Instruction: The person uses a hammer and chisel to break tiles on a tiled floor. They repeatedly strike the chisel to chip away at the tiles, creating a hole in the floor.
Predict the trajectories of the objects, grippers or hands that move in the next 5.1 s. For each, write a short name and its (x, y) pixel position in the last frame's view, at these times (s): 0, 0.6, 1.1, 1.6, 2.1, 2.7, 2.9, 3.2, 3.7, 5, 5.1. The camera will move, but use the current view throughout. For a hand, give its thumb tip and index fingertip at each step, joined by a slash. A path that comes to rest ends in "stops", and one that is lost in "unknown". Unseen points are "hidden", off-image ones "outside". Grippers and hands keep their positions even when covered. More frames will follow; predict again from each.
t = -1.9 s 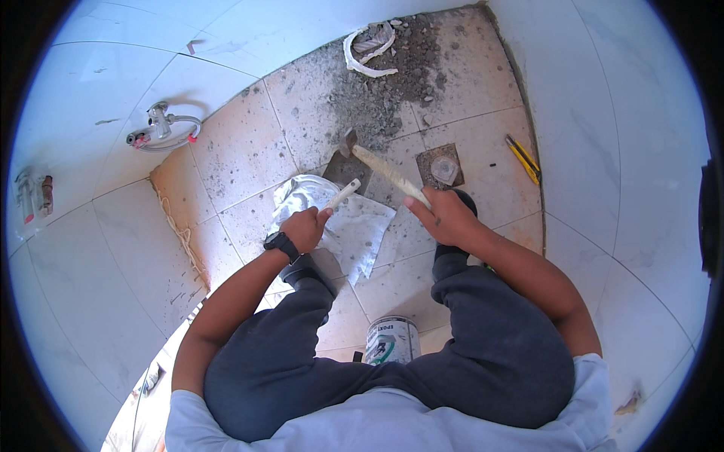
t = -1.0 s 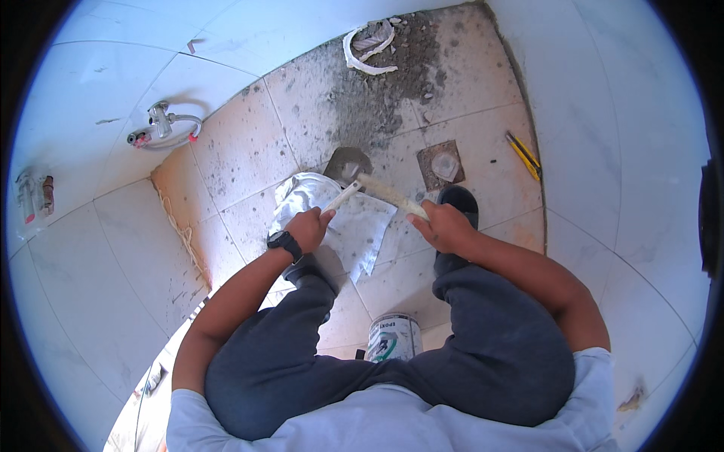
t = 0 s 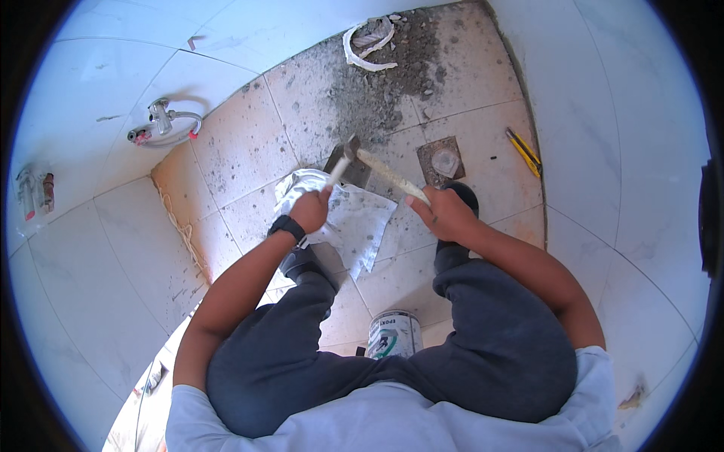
hammer with pale wooden handle: (388, 174) (383, 150) (376, 169) (367, 152) (373, 149) (390, 155) (389, 169) (388, 170) (385, 156) (382, 176) (382, 175)
right hand: (410, 201)/(429, 206) (405, 183)/(422, 184) (403, 192)/(420, 191) (393, 180)/(411, 182) (397, 187)/(415, 191) (407, 189)/(425, 199) (406, 193)/(424, 201) (406, 192)/(424, 200) (403, 188)/(421, 195) (403, 197)/(423, 200) (402, 196)/(422, 200)

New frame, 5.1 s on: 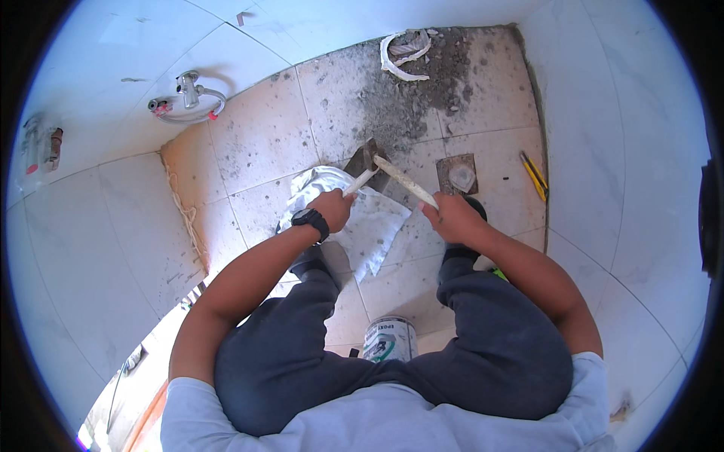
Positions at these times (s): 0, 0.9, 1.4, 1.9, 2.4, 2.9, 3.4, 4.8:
hammer with pale wooden handle: (402, 179) (400, 147) (400, 144) (398, 165) (397, 154) (401, 167) (397, 155) (394, 164)
right hand: (420, 201)/(437, 207) (421, 181)/(438, 191) (417, 184)/(431, 194) (413, 189)/(430, 196) stops

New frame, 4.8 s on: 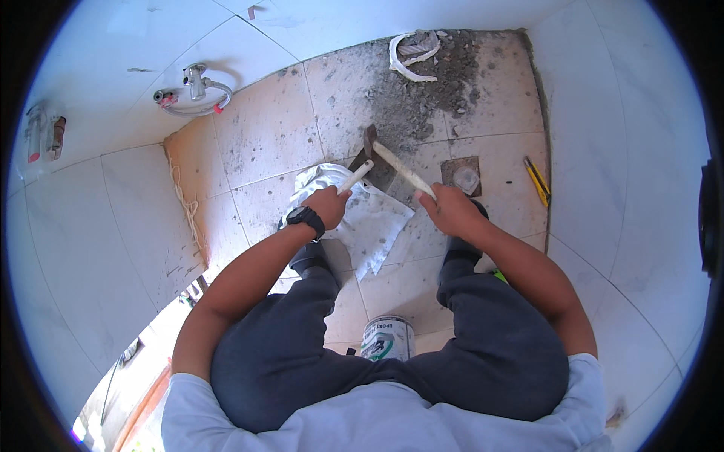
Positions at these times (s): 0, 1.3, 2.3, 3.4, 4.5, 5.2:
white-handled chisel: (355, 176) (348, 178) (347, 171) stops
left hand: (349, 190)/(333, 201) (345, 188)/(327, 198) (341, 183)/(321, 194) (337, 185)/(318, 194) stops

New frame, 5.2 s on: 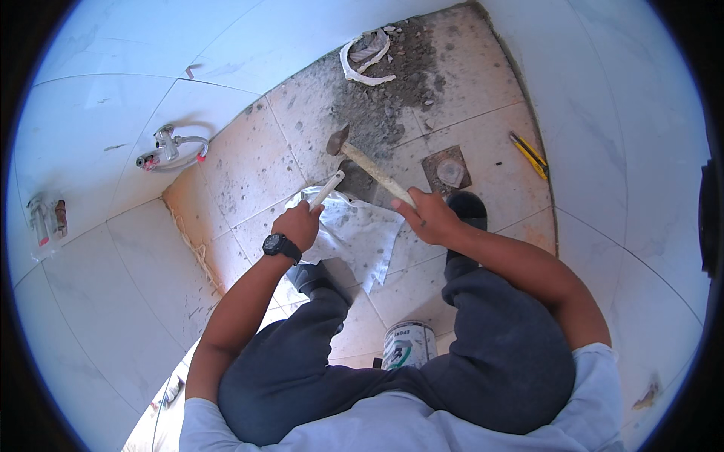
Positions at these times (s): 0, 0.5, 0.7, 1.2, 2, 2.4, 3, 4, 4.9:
hammer with pale wooden handle: (374, 172) (384, 172) (378, 179) (382, 174) (376, 184) (377, 180) (383, 167) (390, 168) (369, 161)
white-handled chisel: (326, 190) (329, 186) (329, 187) (329, 187) (327, 189) (329, 189) (358, 197) (421, 232) (393, 226)
left hand: (321, 206)/(306, 215) (322, 202)/(306, 210) (323, 200)/(306, 210) (323, 202)/(306, 211) (324, 202)/(307, 209) (323, 203)/(305, 212) (356, 222)/(354, 224) (320, 218)/(323, 213) (383, 224)/(387, 222)
right hand: (395, 204)/(412, 209) (395, 208)/(411, 215) (393, 208)/(410, 213) (393, 209)/(409, 215) (394, 210)/(411, 211) (394, 207)/(412, 213) (390, 217)/(403, 205) (407, 214)/(422, 213) (375, 208)/(384, 206)

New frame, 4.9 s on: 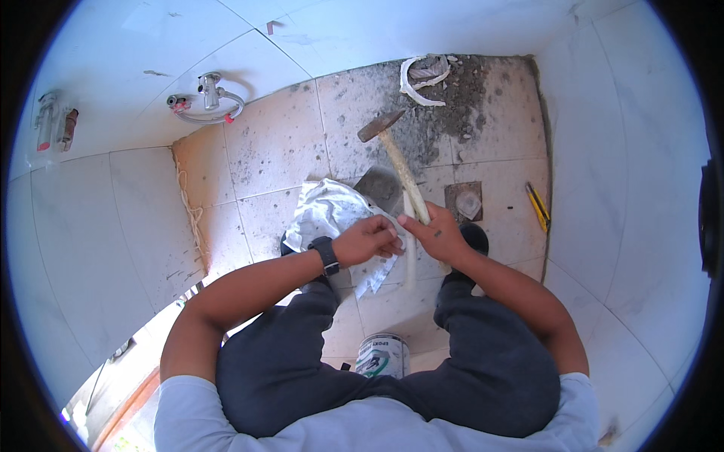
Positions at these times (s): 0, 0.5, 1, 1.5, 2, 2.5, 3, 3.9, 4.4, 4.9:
hammer with pale wooden handle: (404, 173) (424, 166) (435, 181) (424, 183) (414, 190) (413, 189) (417, 190) (408, 194) (412, 187) (414, 187)
white-handled chisel: (409, 240) (382, 189) (361, 193) (354, 191) (355, 191) (358, 189) (359, 189) (360, 189) (355, 178) (355, 185)
left hand: (401, 235)/(401, 234) (368, 219)/(368, 221) (345, 210)/(333, 217) (341, 204)/(329, 213) (343, 204)/(331, 214) (345, 203)/(331, 210) (347, 202)/(333, 209) (349, 200)/(335, 208) (345, 192)/(330, 202) (342, 199)/(328, 202)
right hand: (399, 219)/(405, 219) (418, 210)/(425, 215) (435, 220)/(446, 222) (432, 218)/(445, 225) (426, 224)/(438, 228) (421, 222)/(433, 228) (419, 225)/(431, 232) (415, 226)/(429, 235) (421, 221)/(434, 232) (421, 220)/(433, 229)

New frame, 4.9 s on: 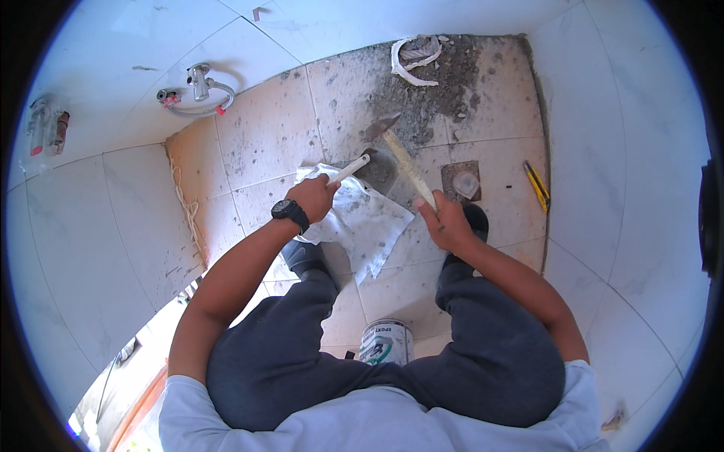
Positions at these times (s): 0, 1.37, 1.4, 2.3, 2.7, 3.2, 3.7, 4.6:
hammer with pale wooden handle: (409, 168) (411, 175) (410, 175) (403, 172) (406, 172) (405, 170) (408, 170) (401, 181)

